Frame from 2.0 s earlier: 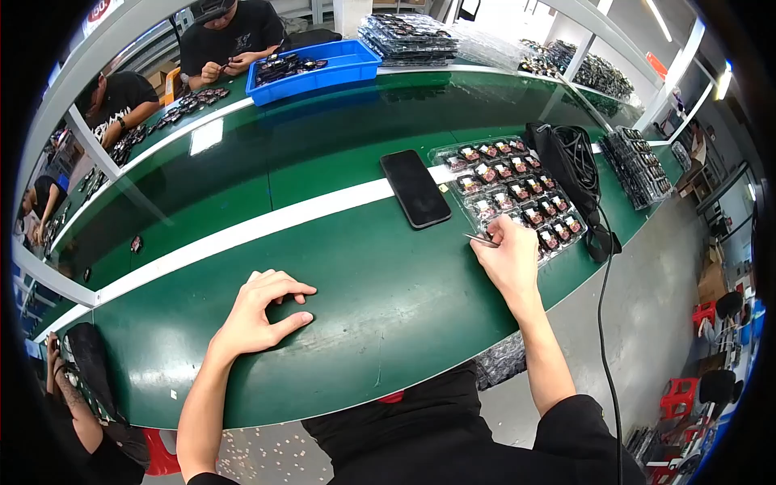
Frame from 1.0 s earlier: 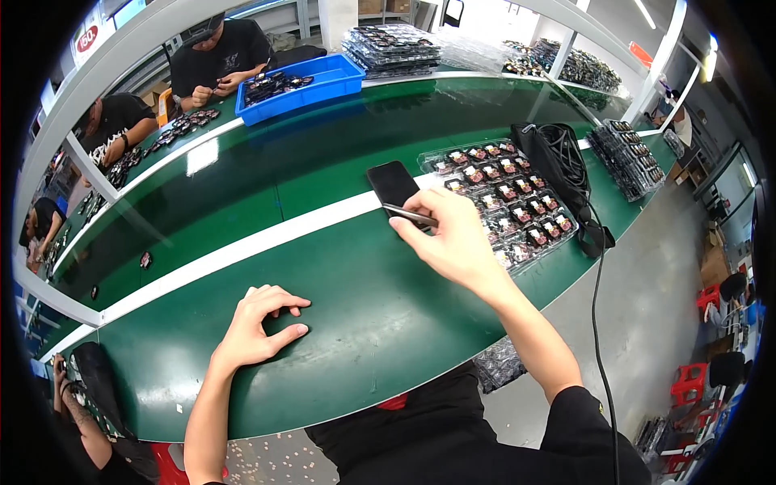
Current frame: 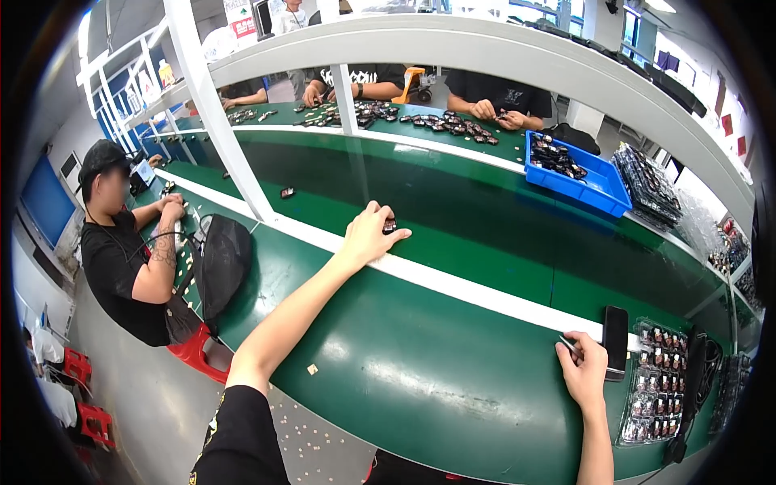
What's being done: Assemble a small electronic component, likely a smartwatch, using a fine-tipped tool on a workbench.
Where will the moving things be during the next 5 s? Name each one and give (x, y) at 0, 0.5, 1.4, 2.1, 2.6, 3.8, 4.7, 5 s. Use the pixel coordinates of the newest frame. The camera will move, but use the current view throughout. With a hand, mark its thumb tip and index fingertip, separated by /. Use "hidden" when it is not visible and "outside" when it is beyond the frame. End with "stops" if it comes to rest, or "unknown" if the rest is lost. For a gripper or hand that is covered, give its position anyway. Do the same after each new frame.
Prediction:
metal tweezers: (569, 346) (573, 347) (554, 352) (546, 361) (542, 373) (537, 371) stops
open black smartwatch case: (388, 227) (479, 304) (541, 378) (537, 373) (536, 368) (533, 366) (527, 369) (525, 370)
left hand: (408, 233)/(389, 221) (473, 307)/(478, 289) (504, 384)/(519, 358) (502, 387)/(516, 359) (504, 381)/(517, 357) (501, 378)/(518, 356) (496, 382)/(512, 364) (496, 383)/(512, 365)
right hand: (561, 347)/(568, 338) (562, 344)/(566, 340) (548, 354)/(549, 341) (539, 362)/(540, 350) (538, 373)/(536, 364) (534, 374)/(534, 365) (534, 378)/(532, 370) (532, 380)/(530, 371)

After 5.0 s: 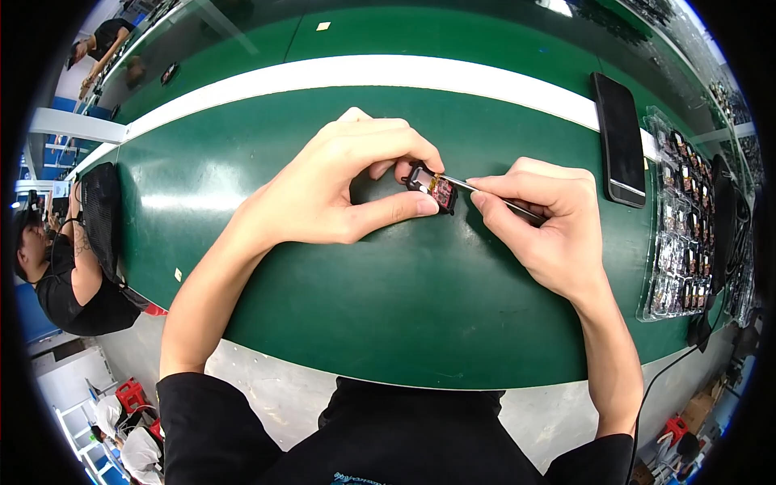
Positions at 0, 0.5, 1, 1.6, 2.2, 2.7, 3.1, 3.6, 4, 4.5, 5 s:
metal tweezers: (487, 195) (482, 153) hidden hidden (701, 182) (683, 205) (551, 186) (503, 179) (540, 162) (539, 151) (504, 224)
open black smartwatch case: (432, 188) (433, 182) (418, 183) (446, 175) (694, 175) (677, 212) (686, 222) stops
open black smartwatch case: (170, 73) (170, 73) (170, 73) (170, 73) (170, 73) (170, 73) (170, 73) (223, 46) (450, 184) (429, 227) (444, 223)
left hand: (414, 214)/(434, 176) (416, 214)/(441, 162) (374, 210)/(405, 134) (372, 198)/(406, 132) (408, 201)/(428, 171) (406, 187)/(424, 162) (365, 94)/(368, 65) (233, 47)/(223, 36) (458, 229)/(467, 212) (409, 253)/(444, 208) (432, 263)/(449, 208)
right hand: (483, 202)/(474, 185) (491, 173)/(482, 156) (419, 211)/(435, 169) (440, 200)/(453, 165) (682, 175)/(697, 162) (669, 201)/(684, 207) (537, 196)/(551, 160) (485, 185)/(489, 166) (517, 160)/(516, 156) (533, 167)/(524, 146) (498, 221)/(492, 209)

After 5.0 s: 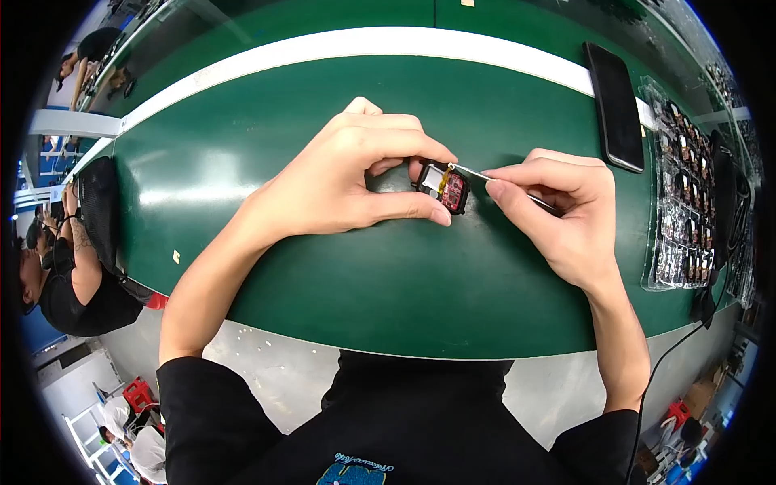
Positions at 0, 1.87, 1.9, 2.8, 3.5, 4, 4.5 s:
metal tweezers: (503, 187) (494, 191) (494, 192) (492, 196) (502, 185) (496, 180) (486, 183)
open black smartwatch case: (443, 187) (435, 187) (435, 188) (438, 192) (435, 190) (434, 192) (460, 204)
left hand: (432, 228)/(447, 172) (414, 217)/(442, 164) (414, 216)/(442, 164) (422, 221)/(442, 176) (418, 223)/(441, 166) (409, 226)/(455, 155) (418, 228)/(460, 167)
right hand: (497, 184)/(491, 172) (490, 195)/(485, 181) (489, 195)/(485, 182) (489, 197)/(484, 188) (495, 194)/(489, 179) (467, 209)/(471, 164) (461, 222)/(474, 176)

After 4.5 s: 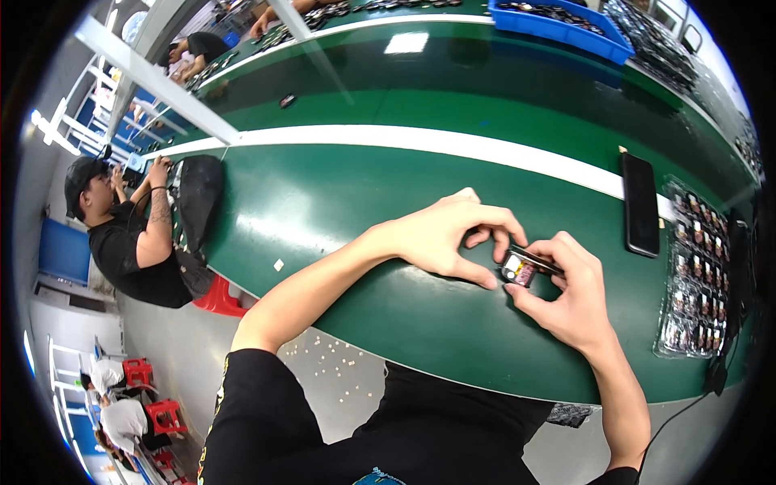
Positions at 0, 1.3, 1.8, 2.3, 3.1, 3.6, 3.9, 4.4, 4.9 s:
metal tweezers: (537, 259) (699, 285) (556, 227) (567, 235) (544, 265) (542, 267) (542, 264) (540, 262) (535, 263)
open black smartwatch case: (519, 269) (697, 299) stops
open black smartwatch case: (287, 101) (291, 99) (517, 260) (507, 244) (505, 248) (506, 248) (506, 244) (504, 246) (500, 249)
left hand: (486, 287)/(521, 246) (301, 96)/(293, 93) (496, 272)/(512, 247) (483, 267)/(508, 227) (487, 276)/(510, 238) (485, 277)/(508, 237) (490, 272)/(505, 233) (486, 271)/(502, 235) (475, 273)/(502, 237)
right hand: (516, 286)/(530, 254) (684, 284)/(699, 288) (539, 229)/(542, 227) (555, 236)/(555, 232) (540, 267)/(536, 255) (537, 265)/(535, 256) (534, 263)/(533, 249) stops

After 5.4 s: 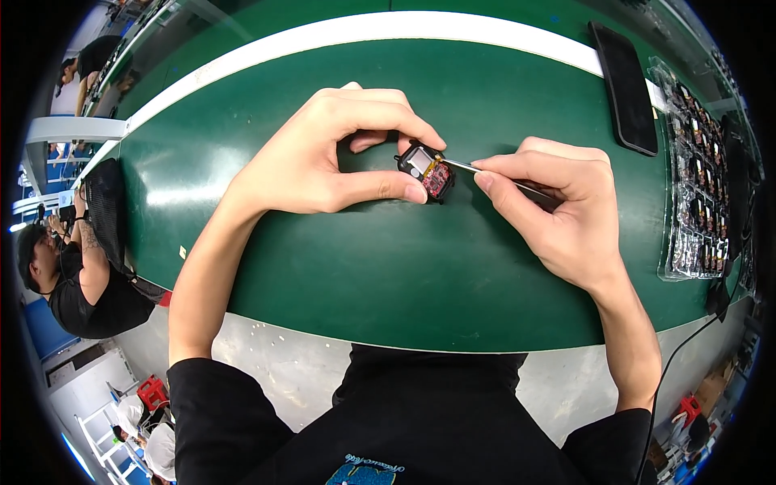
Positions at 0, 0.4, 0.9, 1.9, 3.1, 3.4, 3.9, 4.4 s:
metal tweezers: (495, 178) (496, 180) (495, 181) (503, 138) (683, 221) (703, 262) (678, 231) (669, 228)
open black smartwatch case: (426, 170) (429, 174) (426, 173) (431, 168) (684, 225) (698, 255) hidden hidden
left hand: (406, 204)/(432, 150) (413, 206)/(435, 156) (414, 207)/(438, 157) (421, 201)/(446, 146) (388, 196)/(418, 154) (399, 191)/(426, 150) (410, 195)/(434, 157) (416, 197)/(437, 159)
right hand: (491, 177)/(485, 168) (489, 183)/(483, 170) (492, 183)/(484, 169) (504, 154)/(497, 132) (647, 231)/(676, 210) (684, 251)/(700, 256) (662, 221)/(677, 220) (662, 222)/(671, 218)

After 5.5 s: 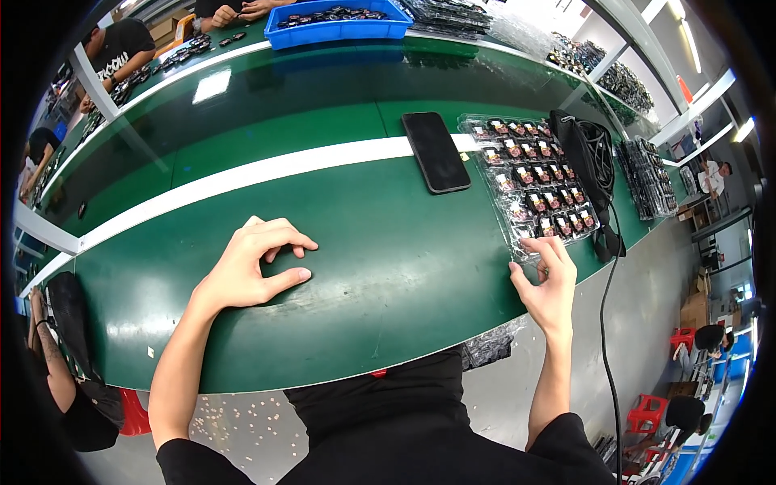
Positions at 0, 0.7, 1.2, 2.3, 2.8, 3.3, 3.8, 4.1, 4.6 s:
metal tweezers: (529, 258) (522, 264) (500, 189) (357, 199) (360, 202) (355, 190) (364, 193) (352, 210) (353, 237)
open black smartwatch case: (81, 210) (81, 210) (81, 210) (81, 210) (96, 196) (235, 178) (302, 225) (290, 234) (299, 242)
left hand: (302, 280)/(311, 253) (303, 280)/(310, 252) (310, 275)/(316, 250) (137, 190)/(123, 179) (105, 198)/(94, 195) (226, 220)/(229, 181) (309, 258)/(312, 195) (304, 262)/(307, 214) (311, 273)/(312, 233)
right hand: (514, 266)/(525, 240) (518, 268)/(525, 253) (487, 191)/(492, 185) (355, 203)/(349, 196) (353, 203)/(349, 196) (350, 193)/(346, 187) (357, 198)/(351, 188) (348, 219)/(338, 203) (348, 238)/(341, 232)

